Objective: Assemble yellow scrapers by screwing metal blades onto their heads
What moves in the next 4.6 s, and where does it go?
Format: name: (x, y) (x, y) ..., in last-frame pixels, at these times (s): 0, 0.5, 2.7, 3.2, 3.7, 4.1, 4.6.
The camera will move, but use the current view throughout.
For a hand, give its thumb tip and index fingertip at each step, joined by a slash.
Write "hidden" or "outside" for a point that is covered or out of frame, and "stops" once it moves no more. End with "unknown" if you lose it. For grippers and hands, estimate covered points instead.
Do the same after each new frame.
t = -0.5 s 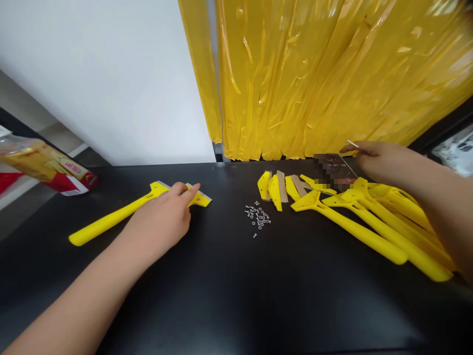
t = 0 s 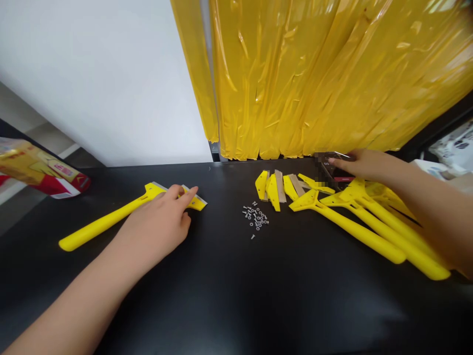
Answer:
small screwdriver: (344, 152) (337, 158) (339, 217) (283, 244) (274, 253) (257, 282) (277, 190)
yellow scraper handle: (347, 225) (347, 225) (339, 231) (268, 255) (208, 247) (206, 244) (206, 240)
left hand: (183, 211)/(197, 189) (181, 213)/(196, 189) (230, 250)/(257, 238) (243, 246)/(255, 228) (212, 206)/(235, 225) (209, 205)/(230, 234) (207, 205)/(223, 222)

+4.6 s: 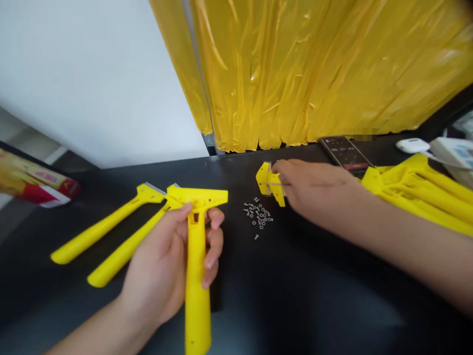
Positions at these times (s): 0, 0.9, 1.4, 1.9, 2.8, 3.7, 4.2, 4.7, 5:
small screwdriver: (281, 184) (276, 184) (277, 181) (278, 191) (305, 167) (287, 163) (287, 162) (289, 163) (296, 152)
yellow scraper handle: (197, 258) (197, 248) (200, 253) (205, 256) (203, 263) (205, 269) (206, 266) (206, 270) (208, 271)
metal scraper blade: hidden hidden hidden hidden hidden (285, 176) (286, 175) (287, 177) (284, 165)
left hand: (201, 209)/(220, 228) (201, 207)/(219, 230) (204, 207)/(220, 226) (219, 212)/(221, 218) (219, 211)/(225, 219) (223, 213)/(230, 231) (222, 214)/(232, 230) (224, 215)/(231, 229) (229, 216)/(235, 224)
right hand: (285, 183)/(280, 185) (277, 185)/(284, 190) (277, 184)/(281, 189) (275, 192)/(283, 198) (301, 181)/(305, 179) (281, 168)/(293, 171) (285, 171)/(291, 174) (284, 177)/(292, 178) (279, 167)/(289, 174)

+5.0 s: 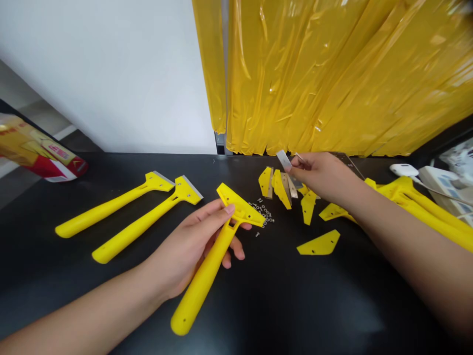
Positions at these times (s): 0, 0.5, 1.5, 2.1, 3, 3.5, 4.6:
small screwdriver: (303, 160) (279, 200) (274, 208) (276, 229) (271, 223) (325, 234) hidden
yellow scraper handle: (215, 254) (217, 263) (214, 272) (214, 275) (208, 282) (210, 280) (210, 274)
metal scraper blade: (290, 170) (257, 209) (252, 217) (255, 226) (251, 229) (250, 227) (247, 222)
left hand: (239, 207)/(243, 216) (247, 215)/(252, 233) (259, 224)/(248, 238) (257, 227)/(256, 235) (258, 229)/(259, 235) (255, 229)/(254, 246) (249, 226)/(250, 240)
right hand: (285, 171)/(293, 179) (251, 215)/(270, 213) (244, 220)/(265, 224) (257, 227)/(278, 239) (249, 226)/(270, 237) (319, 245)/(307, 230) unknown

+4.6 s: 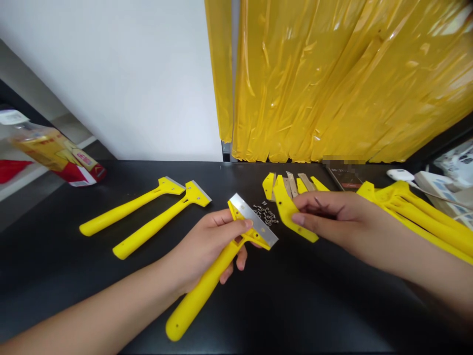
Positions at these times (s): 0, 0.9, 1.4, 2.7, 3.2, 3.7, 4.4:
small screwdriver: hidden (281, 220) (297, 215) (281, 235) (299, 218) (297, 220) (286, 228)
yellow scraper handle: (222, 264) (224, 266) (219, 248) (221, 253) (231, 238) (220, 226) (217, 229)
yellow plastic cover plate: hidden (250, 226) (239, 212) (242, 211) (252, 219) hidden hidden
metal scraper blade: (254, 219) (252, 210) (244, 204) (246, 204) (257, 217) (271, 233) (272, 233)
left hand: (256, 222)/(257, 235) (253, 217)/(258, 234) (244, 209)/(244, 226) (247, 210)/(249, 220) (243, 232)/(255, 223) (239, 234)/(268, 218) (246, 240)/(268, 221)

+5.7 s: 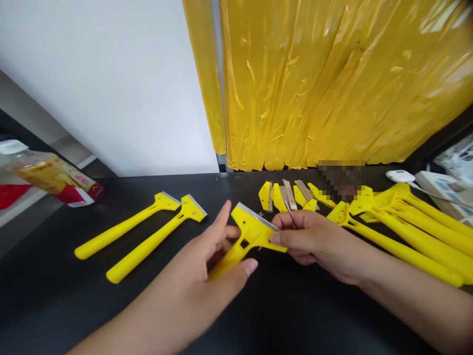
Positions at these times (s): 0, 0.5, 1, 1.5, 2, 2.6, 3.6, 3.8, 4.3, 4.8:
small screwdriver: (293, 219) (288, 227) (287, 226) (287, 225) (287, 226) (286, 227) (284, 227) (282, 234) (278, 232) (306, 190)
yellow scraper handle: (231, 258) (228, 284) (228, 283) (229, 284) (227, 285) (226, 286) (222, 284) stops
yellow plastic cover plate: (257, 231) (245, 240) (243, 239) (243, 240) (243, 240) (244, 242) (240, 237) stops
metal scraper blade: (259, 218) (249, 229) (248, 227) (247, 229) (246, 229) (246, 230) (242, 225) stops
left hand: (250, 257)/(240, 204) (261, 247)/(270, 265) (258, 242)/(267, 259) (260, 247)/(266, 259) (257, 245)/(260, 266) (256, 245)/(260, 266) (250, 237)/(251, 265) stops
right hand: (264, 242)/(280, 241) (258, 243)/(273, 251) (259, 238)/(272, 246) (257, 243)/(274, 247) (257, 242)/(273, 249) (257, 239)/(270, 250) (289, 228)/(282, 230) (286, 231)/(283, 239) (286, 228)/(281, 236) (300, 192)/(303, 191)

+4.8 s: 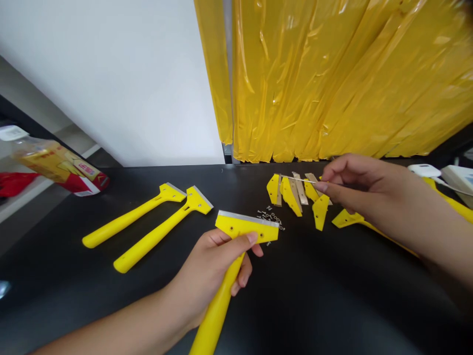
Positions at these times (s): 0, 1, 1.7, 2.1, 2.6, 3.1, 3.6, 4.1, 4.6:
small screwdriver: (322, 183) (294, 211) (293, 213) (292, 214) (295, 212) (308, 209) (306, 212) (306, 217) (307, 220)
small metal screw: (268, 244) (268, 244) (268, 244) (269, 247) (271, 242) (266, 241) (260, 233) stops
right hand: (316, 185)/(318, 184) (290, 204)/(293, 202) (290, 205)/(291, 205) (289, 205)/(290, 204) (292, 202)/(292, 199) (313, 195)/(312, 192) (310, 204)/(311, 199) (312, 211)/(311, 205) (312, 218)/(312, 210)

